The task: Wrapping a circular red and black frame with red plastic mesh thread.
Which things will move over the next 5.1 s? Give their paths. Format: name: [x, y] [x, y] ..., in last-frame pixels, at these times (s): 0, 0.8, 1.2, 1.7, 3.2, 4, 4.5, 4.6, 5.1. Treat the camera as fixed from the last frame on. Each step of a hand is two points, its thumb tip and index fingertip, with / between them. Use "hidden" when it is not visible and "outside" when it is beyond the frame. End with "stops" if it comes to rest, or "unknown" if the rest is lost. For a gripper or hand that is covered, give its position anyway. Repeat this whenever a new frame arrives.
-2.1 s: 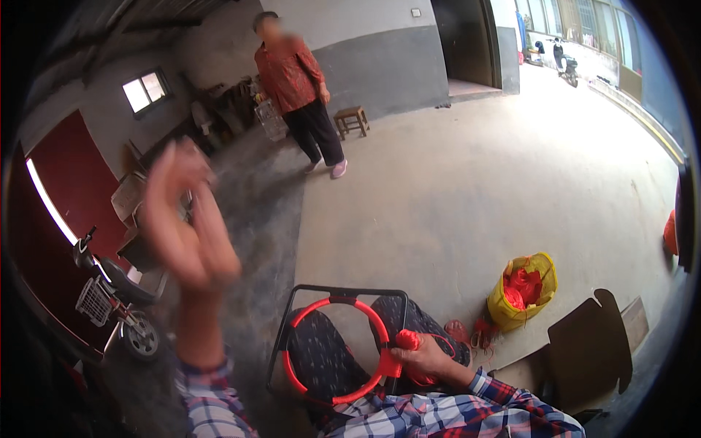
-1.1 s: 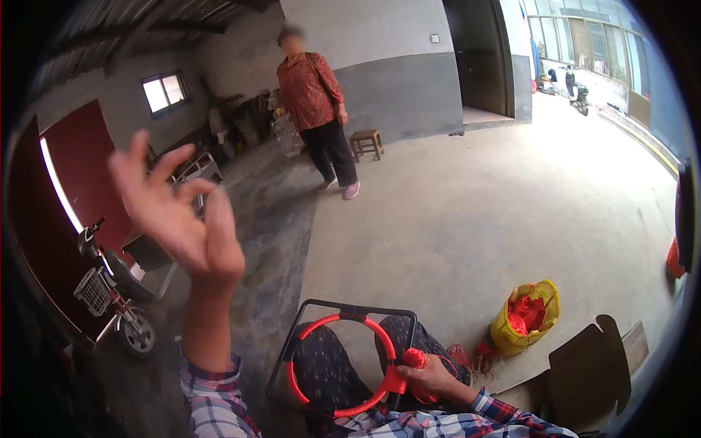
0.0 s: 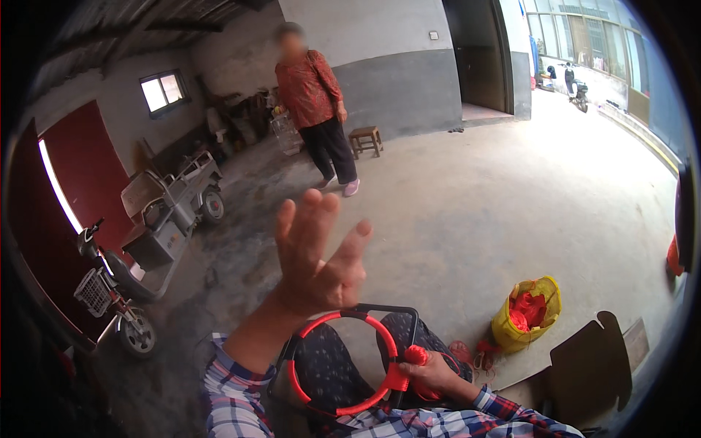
red ring in black square frame: [342, 361] [343, 360] [343, 361] [343, 360] [342, 360] [346, 357] [352, 349] stops
left hand: [343, 251]/[362, 217] [371, 267]/[385, 256] [372, 267]/[387, 258] [328, 242]/[333, 198] [200, 215]/[121, 179] [165, 290]/[157, 300] [352, 372]/[322, 419] [360, 357]/[381, 392] [357, 358]/[384, 392]

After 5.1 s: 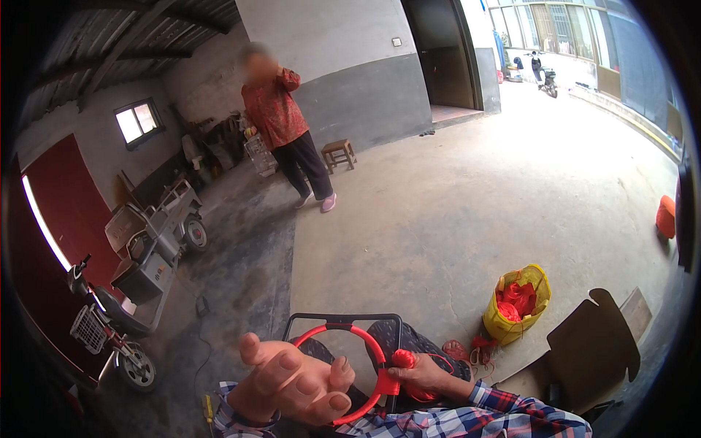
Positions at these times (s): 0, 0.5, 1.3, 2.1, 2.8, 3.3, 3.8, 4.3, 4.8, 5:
red ring in black square frame: [342, 357] [334, 370] [338, 363] [339, 361] [333, 373] [335, 375] [320, 345] [336, 377] stops
red plastic mesh thread bundle: [407, 369] [408, 368] [407, 369] [408, 369] [406, 369] [408, 370] [425, 393] [414, 373] [405, 366] [407, 367]
left hand: [333, 367]/[353, 396] [283, 417]/outside [354, 368]/[356, 365] [353, 369]/[356, 365] [197, 396]/[101, 382] [262, 358]/[193, 377] [441, 332]/[458, 347] [405, 312]/[433, 308] [394, 314]/[409, 305] [397, 317]/[413, 308]

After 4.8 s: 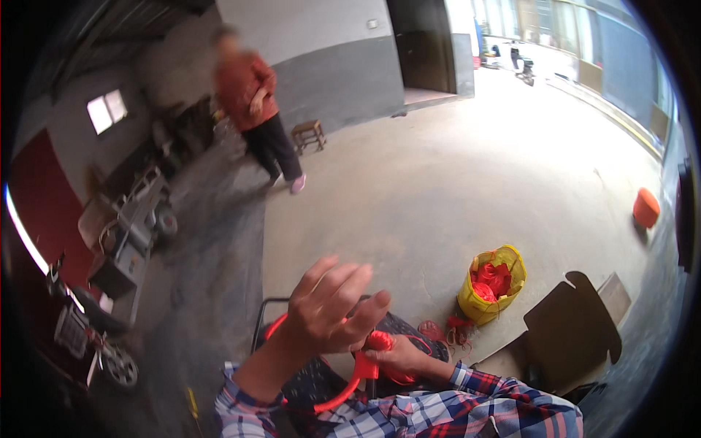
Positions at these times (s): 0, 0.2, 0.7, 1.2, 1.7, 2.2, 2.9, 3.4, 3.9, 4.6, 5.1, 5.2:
red plastic mesh thread bundle: [384, 350] [387, 351] [385, 350] [386, 352] [399, 378] [392, 354] stops
left hand: [374, 299]/[390, 290] [377, 302]/[395, 293] [375, 306]/[392, 296] [351, 283]/[351, 246] [388, 369]/[403, 336] [390, 362]/[401, 334] [390, 358]/[398, 331] unknown

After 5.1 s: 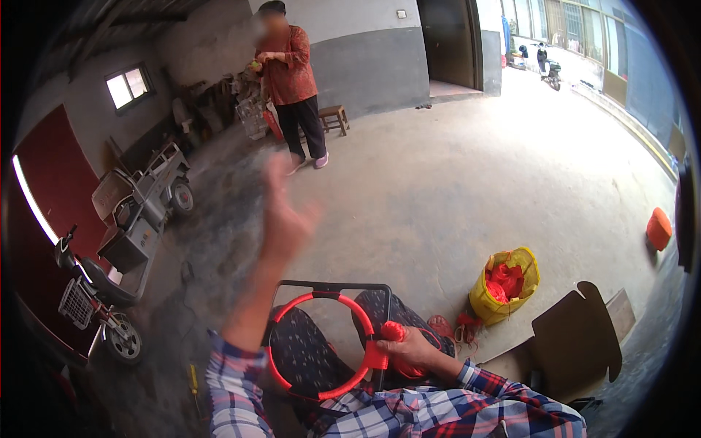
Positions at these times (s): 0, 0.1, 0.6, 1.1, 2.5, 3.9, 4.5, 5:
left hand: [318, 201]/[289, 158] [251, 150]/[233, 141] [318, 249]/[334, 226] [337, 298]/[353, 280] [343, 320]/[349, 307] [350, 328]/[355, 321] [354, 331]/[359, 327] [364, 336]/[365, 334]

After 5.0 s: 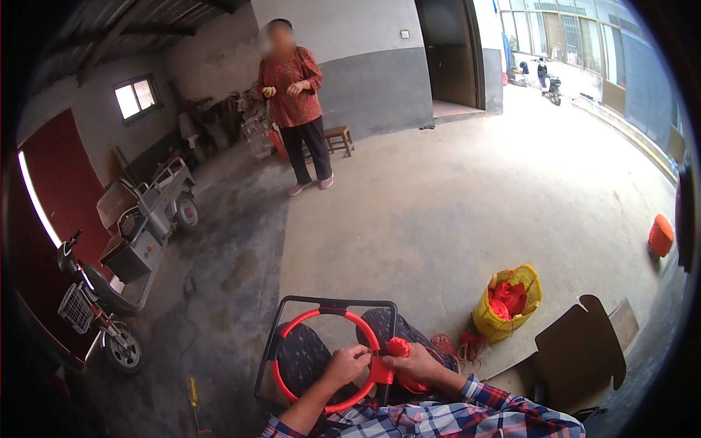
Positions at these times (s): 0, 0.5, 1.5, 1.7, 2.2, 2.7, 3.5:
left hand: [367, 353]/[368, 352] [370, 356]/[377, 356] [286, 261]/[265, 236] [240, 210]/[226, 184] [224, 260]/[210, 227] [234, 299]/[235, 275] [285, 250]/[281, 218]

